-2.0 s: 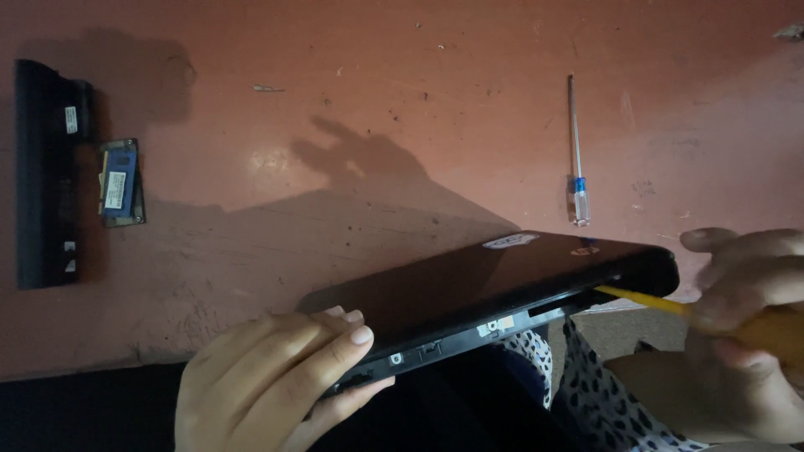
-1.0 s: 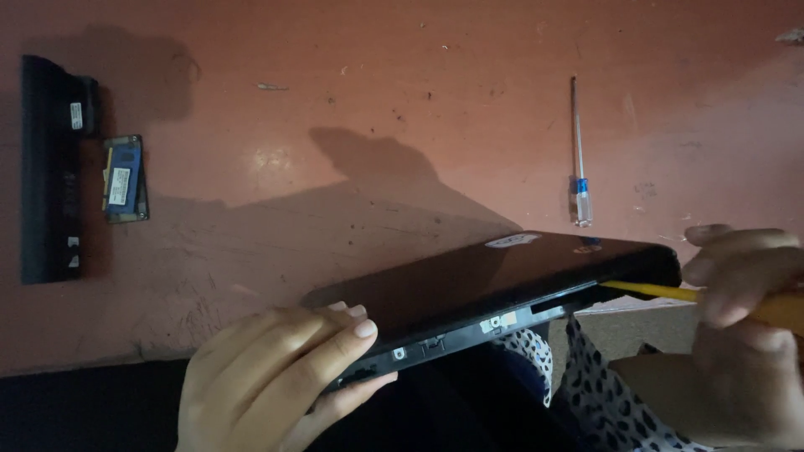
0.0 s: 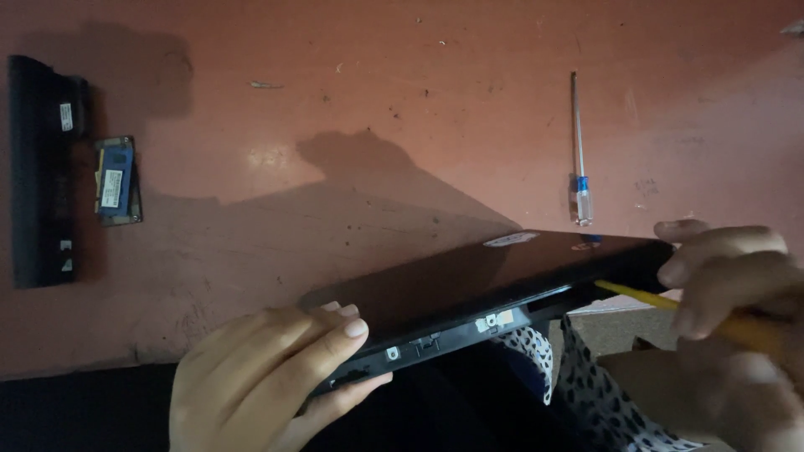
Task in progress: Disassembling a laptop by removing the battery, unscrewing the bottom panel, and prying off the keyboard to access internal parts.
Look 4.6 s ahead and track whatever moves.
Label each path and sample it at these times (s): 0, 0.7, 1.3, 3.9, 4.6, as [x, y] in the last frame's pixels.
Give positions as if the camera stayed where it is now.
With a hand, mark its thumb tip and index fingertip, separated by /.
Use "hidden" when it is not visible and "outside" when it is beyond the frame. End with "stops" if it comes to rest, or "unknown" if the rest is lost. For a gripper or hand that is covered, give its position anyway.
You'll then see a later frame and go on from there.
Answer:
black HP laptop: [484, 299] [486, 302] [487, 299] [397, 188] [366, 228]
yellow screwdriver with red cap: [726, 324] [736, 322] [740, 311] [755, 284] [662, 336]
left hand: [378, 370]/[356, 329] [385, 372]/[364, 338] [388, 367]/[368, 334] [310, 141]/[285, 109] [470, 411]/[479, 294]
right hand: [739, 345]/[697, 321] [652, 335]/[716, 324] [761, 335]/[748, 330] outside/[780, 294] [723, 367]/[750, 318]

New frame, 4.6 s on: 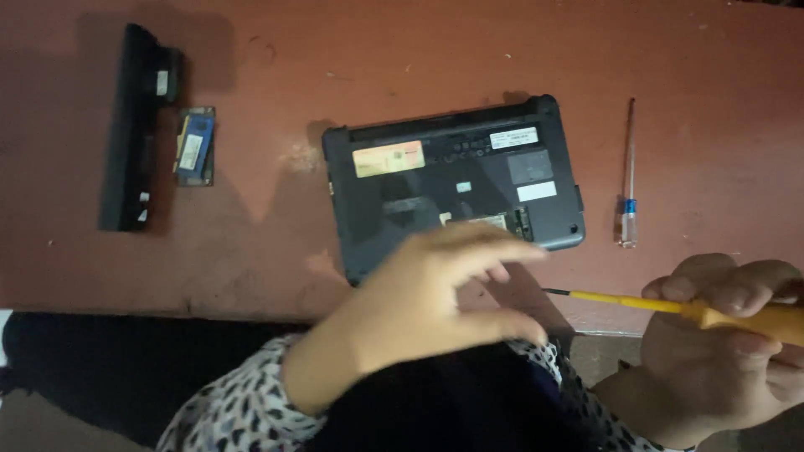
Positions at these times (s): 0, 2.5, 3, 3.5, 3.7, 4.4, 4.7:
black HP laptop: [452, 188] [394, 217] [646, 167] [498, 218] [494, 204] stops
yellow screwdriver with red cap: [703, 314] [570, 237] [799, 247] [697, 251] [761, 250] [657, 190] [635, 207]
left hand: [537, 345]/[543, 253] [405, 326]/[397, 282] [650, 350]/[625, 184] [563, 301]/[599, 270] [559, 296]/[582, 271] [479, 298]/[480, 234] [425, 291]/[396, 188]
right hand: [763, 341]/[786, 291] [509, 258]/[534, 238] [716, 279]/[682, 242] [634, 262]/[631, 231] [707, 273]/[729, 232] [627, 240]/[633, 217] [617, 237]/[623, 196]

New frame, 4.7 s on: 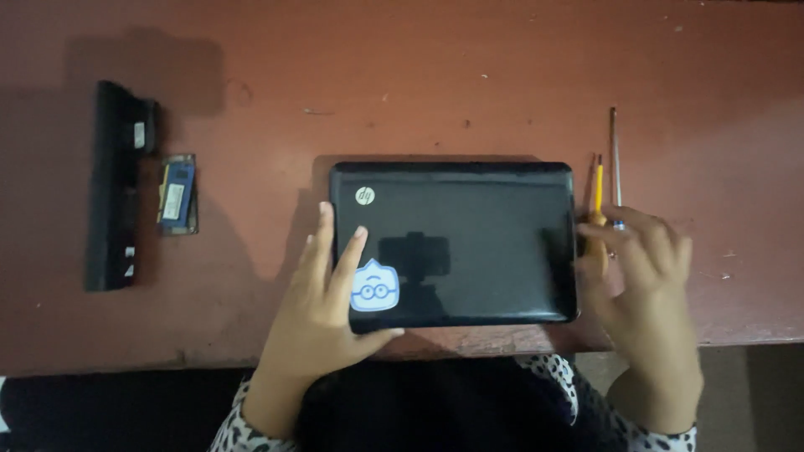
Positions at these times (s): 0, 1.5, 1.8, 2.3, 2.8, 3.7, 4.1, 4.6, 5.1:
black HP laptop: [452, 244] [449, 253] [452, 210] [453, 196] stops
left hand: [399, 330]/[359, 233] [390, 323]/[331, 224] [387, 323]/[337, 226] [398, 338]/[334, 229] [401, 329]/[333, 226] [402, 325]/[329, 224] stops
right hand: [586, 263]/[586, 224] [530, 228]/[579, 256] [544, 36]/[586, 8] [462, 145]/[459, 139] [427, 190]/[438, 170] [435, 199]/[437, 182] [439, 197]/[436, 182] [439, 179]/[442, 169] [424, 188]/[437, 181]

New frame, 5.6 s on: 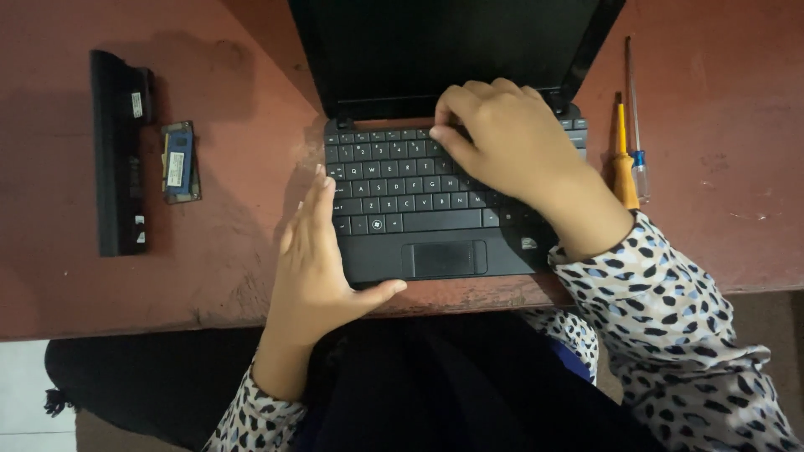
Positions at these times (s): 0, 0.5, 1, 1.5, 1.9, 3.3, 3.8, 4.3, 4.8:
black laptop keyboard: [455, 176] [464, 165] [458, 149] [468, 147] [469, 147] hidden hidden [633, 146] [633, 146]
left hand: [407, 281]/[326, 181] [375, 250]/[331, 164] [364, 190]/[377, 164] [367, 187]/[369, 163] [362, 188]/[369, 162] [389, 164]/[356, 103] [387, 179]/[354, 123] [380, 177]/[355, 125] [361, 182]/[351, 150]
right hand: [443, 129]/[449, 124] [468, 112]/[445, 104] [514, 128]/[506, 108] [510, 253]/[550, 198] [511, 246]/[551, 200] unknown

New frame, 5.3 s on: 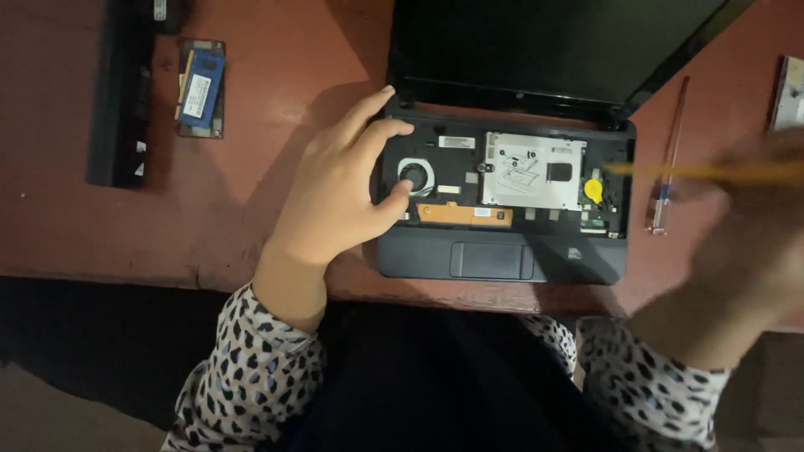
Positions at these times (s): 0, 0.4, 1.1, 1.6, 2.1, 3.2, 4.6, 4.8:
yellow screwdriver with red cap: [735, 173] [487, 116] [458, 111] [442, 132] [450, 99] [452, 90] [457, 104] [459, 80]
left hand: [403, 186]/[406, 131] [423, 221]/[403, 125] [428, 199]/[397, 117] [427, 205]/[396, 120] [424, 212]/[397, 120] [425, 214]/[400, 121] [428, 207]/[401, 120] [427, 206]/[401, 120]
right hand: [775, 185]/[755, 167] [448, 131]/[529, 72] [432, 147]/[495, 73] [432, 160]/[456, 99] [418, 128]/[476, 85] [453, 115]/[491, 46] [456, 122]/[506, 80] [474, 99]/[499, 23]

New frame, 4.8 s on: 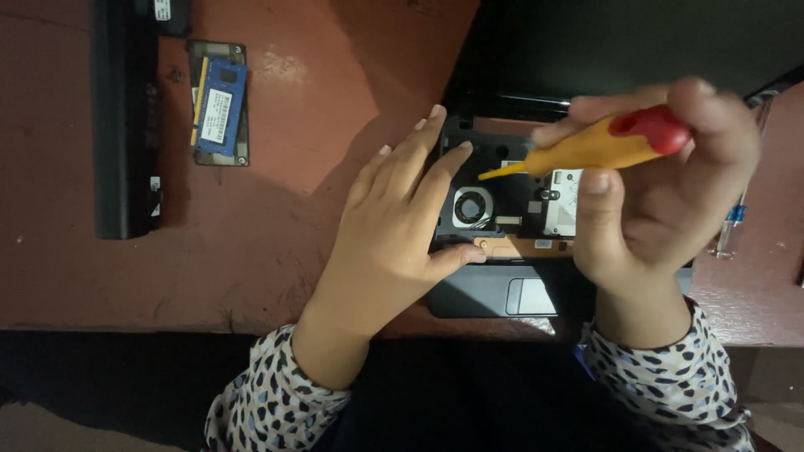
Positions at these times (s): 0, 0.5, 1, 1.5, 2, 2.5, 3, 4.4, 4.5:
yellow screwdriver with red cap: [590, 147] [598, 169] [592, 168] [588, 161] [590, 169] [592, 163] [594, 161] [590, 177] [588, 180]
left hand: [486, 248]/[465, 152] [449, 195]/[420, 111] [466, 211]/[440, 130] [465, 201]/[439, 125] [479, 232]/[446, 132] stops
right hand: [591, 159]/[682, 92] [563, 169]/[675, 147] [572, 169]/[669, 144] [560, 166]/[687, 116] [564, 174]/[666, 144] [577, 173]/[673, 147] [614, 169]/[686, 123] [624, 222]/[673, 164] [607, 209]/[673, 167]

